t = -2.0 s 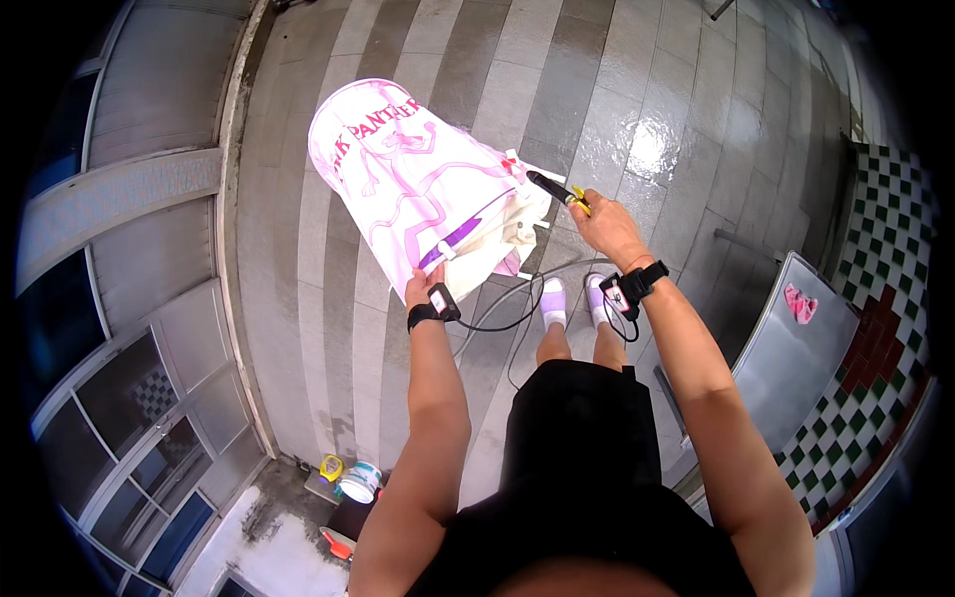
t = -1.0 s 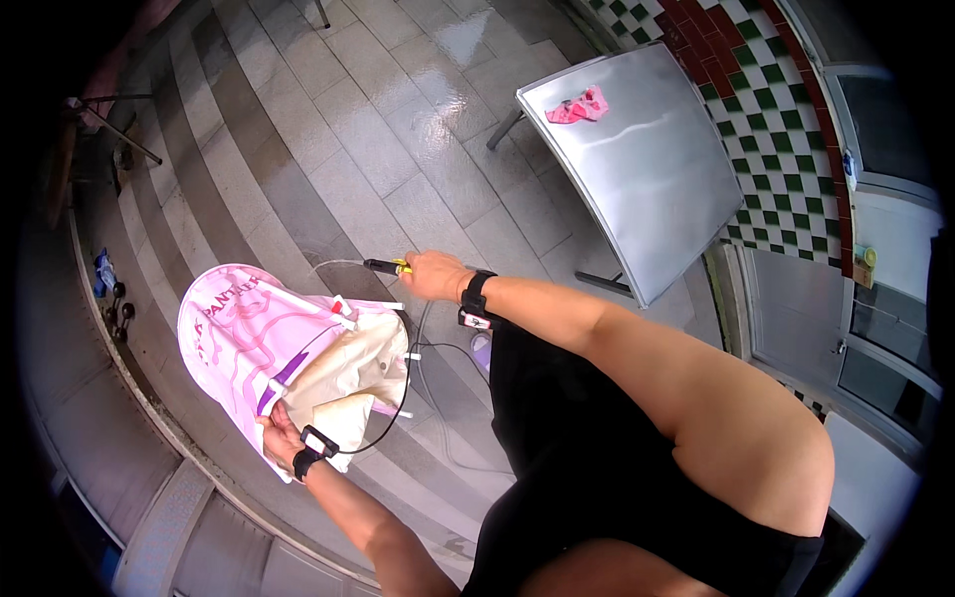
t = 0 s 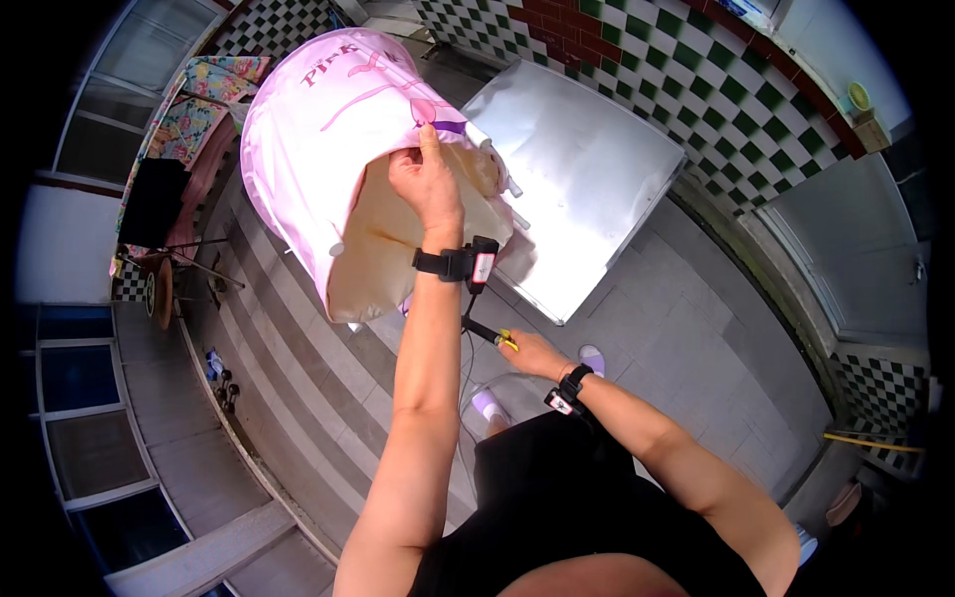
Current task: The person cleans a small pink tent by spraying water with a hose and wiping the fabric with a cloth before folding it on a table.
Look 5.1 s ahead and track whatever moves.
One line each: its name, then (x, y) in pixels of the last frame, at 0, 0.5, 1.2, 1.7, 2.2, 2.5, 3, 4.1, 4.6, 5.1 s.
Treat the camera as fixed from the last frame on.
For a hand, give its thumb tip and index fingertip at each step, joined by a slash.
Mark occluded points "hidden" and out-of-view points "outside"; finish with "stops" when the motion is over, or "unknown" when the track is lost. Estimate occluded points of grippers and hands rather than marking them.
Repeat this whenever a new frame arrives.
pink Pink Panther fabric tent: (373, 164) (515, 99) (488, 124) (488, 124) (454, 111) (462, 113) (482, 111) (481, 112) (479, 116) (472, 120)
hose with black and yellow nozzle: (488, 333) (567, 231) (465, 193) (422, 170) (387, 142) (391, 128) (422, 77) (398, 107) (417, 120) (415, 157)
left hand: (421, 127)/(425, 128) (585, 104)/(578, 78) (472, 204)/(479, 218) (421, 188)/(421, 193) (379, 152)/(382, 157) (382, 139)/(385, 142) (409, 89)/(411, 93) (395, 111)/(394, 119) (410, 127)/(410, 134) (409, 165)/(410, 171)
right hand: (498, 343)/(506, 339) (584, 252)/(585, 253) (477, 203)/(478, 215) (423, 176)/(432, 188) (457, 115)/(462, 128) (499, 123)/(507, 132) (524, 132)/(536, 142) (510, 140)/(521, 146) (513, 136)/(517, 146) (502, 111)/(506, 119)

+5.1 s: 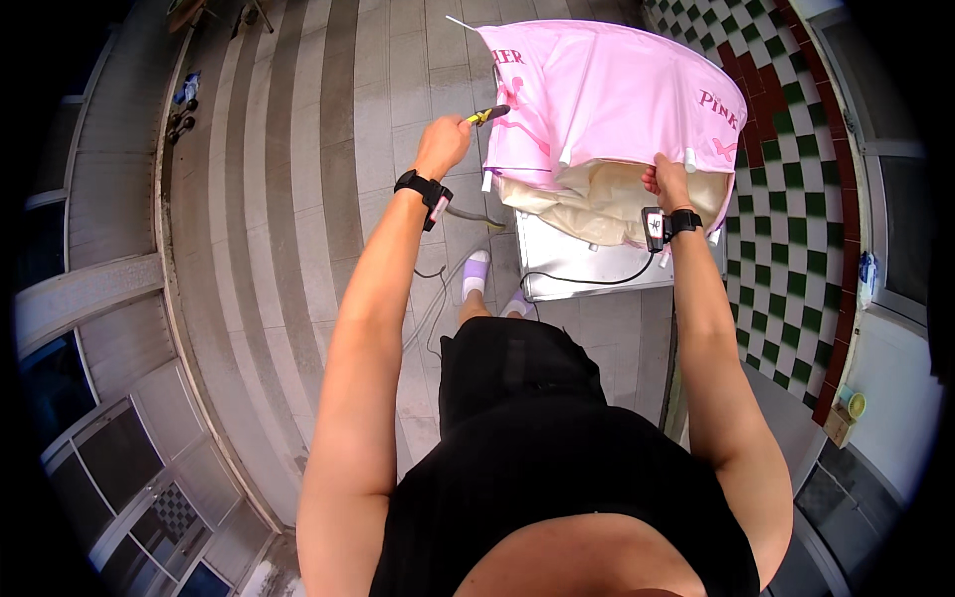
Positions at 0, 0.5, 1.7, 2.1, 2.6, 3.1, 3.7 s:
pink Pink Panther fabric tent: (612, 127) (648, 116) (644, 144) (639, 146) (671, 138) (635, 130) (635, 130)
hose with black and yellow nozzle: (488, 115) (508, 116) (434, 125) (465, 109) (510, 91) (510, 96) (470, 93)
left hand: (468, 123)/(465, 127) (486, 125)/(482, 132) (430, 139)/(428, 138) (463, 123)/(466, 114) (502, 107)/(509, 99) (502, 104)/(508, 98) (450, 109)/(459, 100)
right hand: (657, 153)/(651, 165) (806, 150)/(797, 167) (537, 159)/(561, 143) (562, 154)/(572, 145) (600, 134)/(608, 117) (538, 140)/(551, 124) (528, 130)/(534, 129)

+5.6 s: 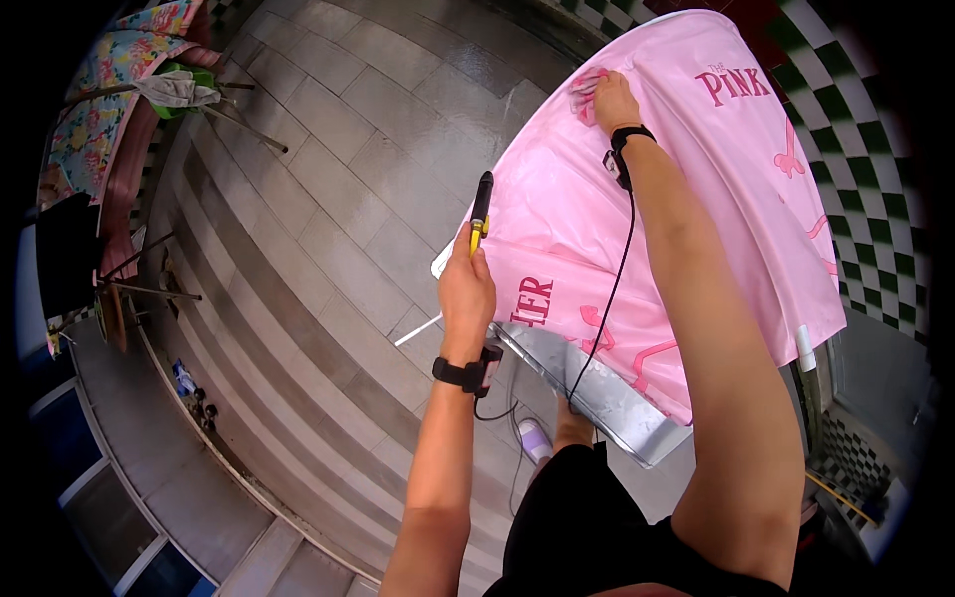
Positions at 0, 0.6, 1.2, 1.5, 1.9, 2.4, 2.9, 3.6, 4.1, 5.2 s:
hose with black and yellow nozzle: (480, 207) (464, 230) (509, 210) (546, 169) (537, 183) (488, 237) (584, 265) (650, 356) (690, 401) (757, 419)
small pink cloth: (586, 94) (484, 221) (502, 174) (595, 142) (608, 90) (508, 211) (691, 286) (703, 354) (719, 381) (773, 357)
left hand: (482, 246)/(471, 224) (467, 272)/(456, 252) (504, 259)/(496, 232) (541, 216)/(531, 187) (525, 232)/(516, 207) (483, 285)/(473, 260) (569, 312)/(565, 282) (623, 395)/(627, 364) (662, 436)/(663, 409) (745, 466)/(736, 443)
right hand: (598, 96)/(599, 87) (503, 231)/(493, 228) (519, 200)/(519, 186) (590, 180)/(587, 164) (584, 116)/(594, 91) (517, 239)/(511, 223) (680, 301)/(690, 272) (682, 371)/(686, 355) (706, 371)/(711, 360) (755, 350)/(759, 327)

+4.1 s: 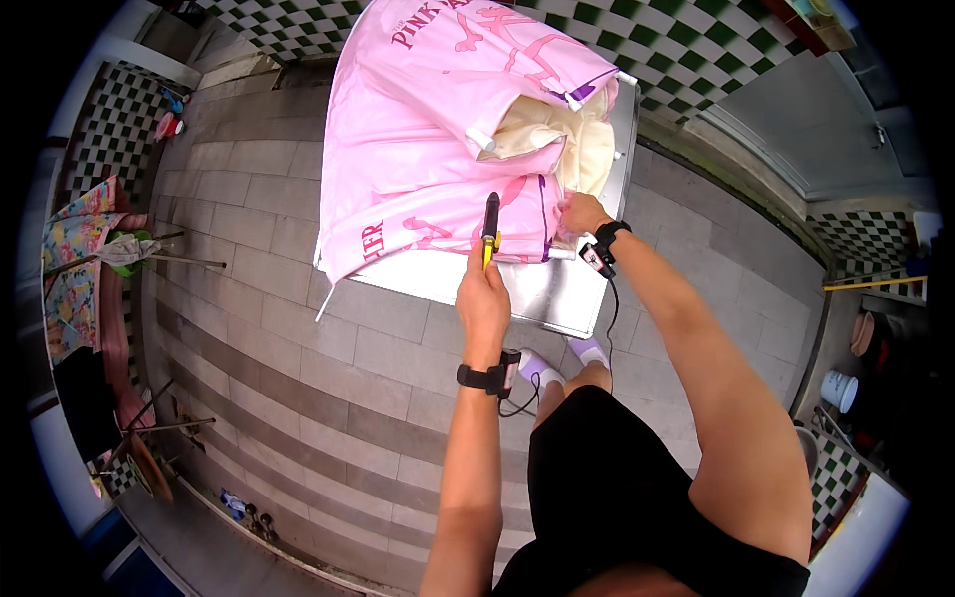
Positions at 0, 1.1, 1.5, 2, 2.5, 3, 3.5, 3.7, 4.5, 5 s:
hose with black and yellow nozzle: (489, 225) (512, 178) (507, 170) (499, 173) (542, 196) (523, 110) (424, 114) (433, 99) (433, 96) (438, 85)
small pink cloth: (564, 212) (548, 156) (454, 158) (476, 139) (531, 130) (553, 49) (440, 118) (393, 52) (395, 32) (387, 21)
left hand: (487, 268)/(476, 248) (542, 220)/(513, 210) (531, 204)/(502, 197) (522, 200)/(496, 195) (572, 231)/(540, 224) (557, 130)/(522, 130) (459, 116)/(437, 124) (462, 112)/(439, 115) (464, 108)/(440, 110) (468, 98)/(445, 100)
right hand: (558, 216)/(560, 207) (556, 160)/(539, 141) (470, 164)/(460, 153) (488, 162)/(477, 155) (538, 133)/(540, 124) (556, 51)/(542, 41) (451, 113)/(443, 115) (397, 49)/(394, 49) (399, 34)/(395, 29) (394, 20)/(386, 15)

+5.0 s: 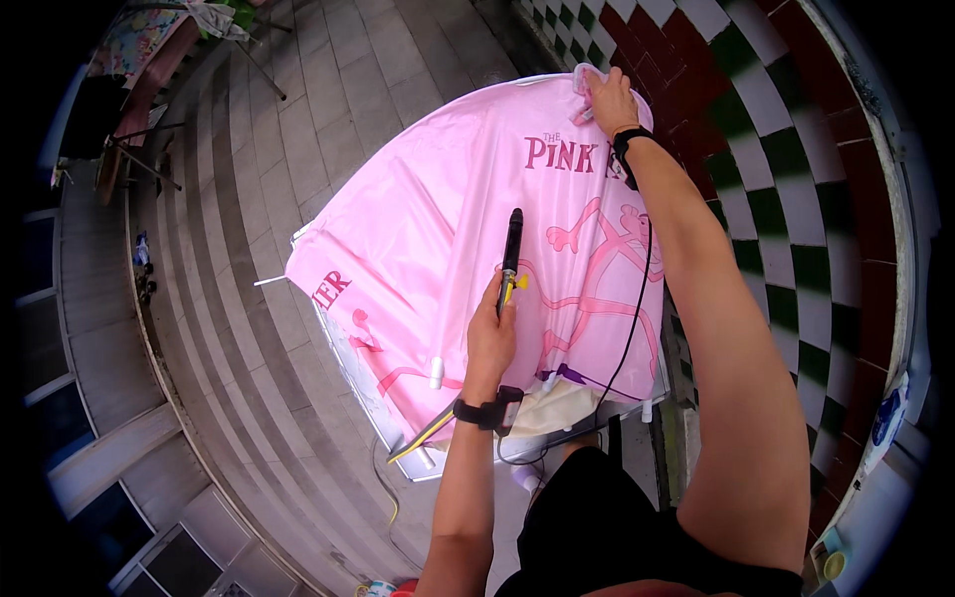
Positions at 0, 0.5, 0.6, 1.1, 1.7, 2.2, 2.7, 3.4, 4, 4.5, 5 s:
hose with black and yellow nozzle: (512, 251) (534, 260) (529, 264) (555, 291) (555, 327) (492, 309) (442, 336) (503, 377) (545, 412) (526, 432) (472, 459)
small pink cloth: (586, 90) (617, 104) (617, 104) (578, 316) (622, 329) (515, 284) (484, 278) (537, 285) (577, 364) (599, 358) (511, 403)
left hand: (511, 303)/(498, 273) (524, 313)/(515, 284) (525, 317)/(516, 290) (542, 338)/(536, 309) (544, 369)/(537, 340) (495, 359)/(481, 330) (452, 385)/(437, 360) (495, 417)/(487, 388) (533, 440)/(530, 415) (518, 460)/(511, 437) (471, 491)/(463, 471)
right hand: (593, 97)/(594, 83) (626, 111)/(628, 97) (627, 109)/(633, 99) (584, 331)/(581, 313) (631, 334)/(640, 312) (529, 308)/(510, 281) (494, 318)/(470, 308) (538, 324)/(523, 311) (549, 392)/(554, 373) (588, 380)/(594, 364) (508, 430)/(500, 416)

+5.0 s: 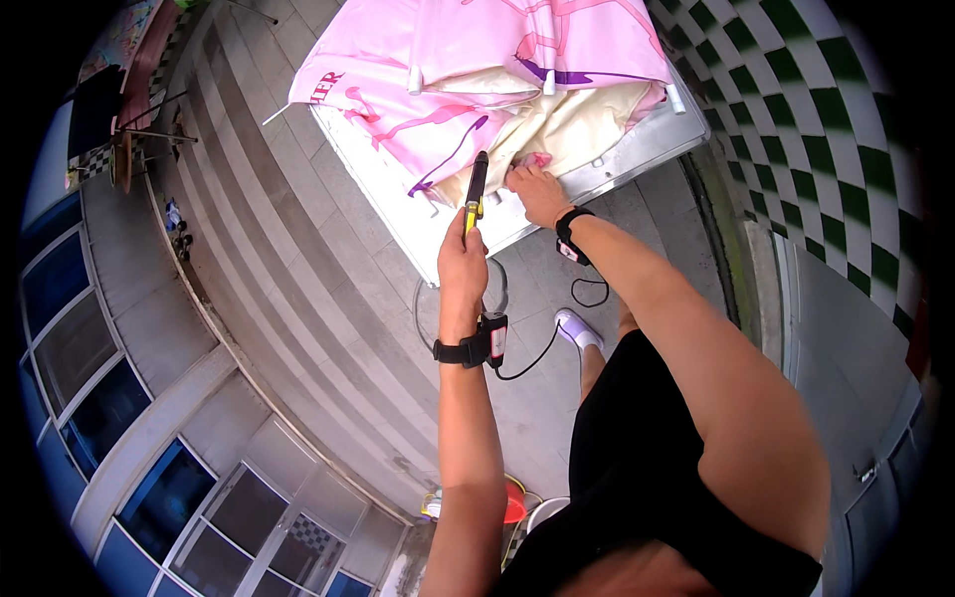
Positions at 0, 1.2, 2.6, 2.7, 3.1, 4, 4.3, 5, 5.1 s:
hose with black and yellow nozzle: (476, 187) (450, 229) (494, 180) (497, 174) (502, 160) (521, 157) (564, 140) (382, 163) (408, 173)
small pink cloth: (531, 161) (453, 185) (522, 126) (527, 122) (528, 109) (622, 100) (601, 131) (651, 139) (649, 123)
left hand: (479, 229)/(471, 213) (463, 273)/(449, 255) (499, 222)/(487, 203) (503, 216)/(490, 197) (508, 201)/(496, 183) (525, 196)/(512, 176) (561, 179)/(550, 159) (402, 196)/(397, 184) (415, 205)/(413, 192)
right hand: (535, 197)/(522, 178) (477, 191)/(452, 178) (505, 163)/(497, 161) (525, 145)/(518, 144) (521, 136)/(509, 119) (628, 118)/(620, 96) (605, 155)/(598, 138) (658, 152)/(650, 122) (653, 138)/(644, 108)

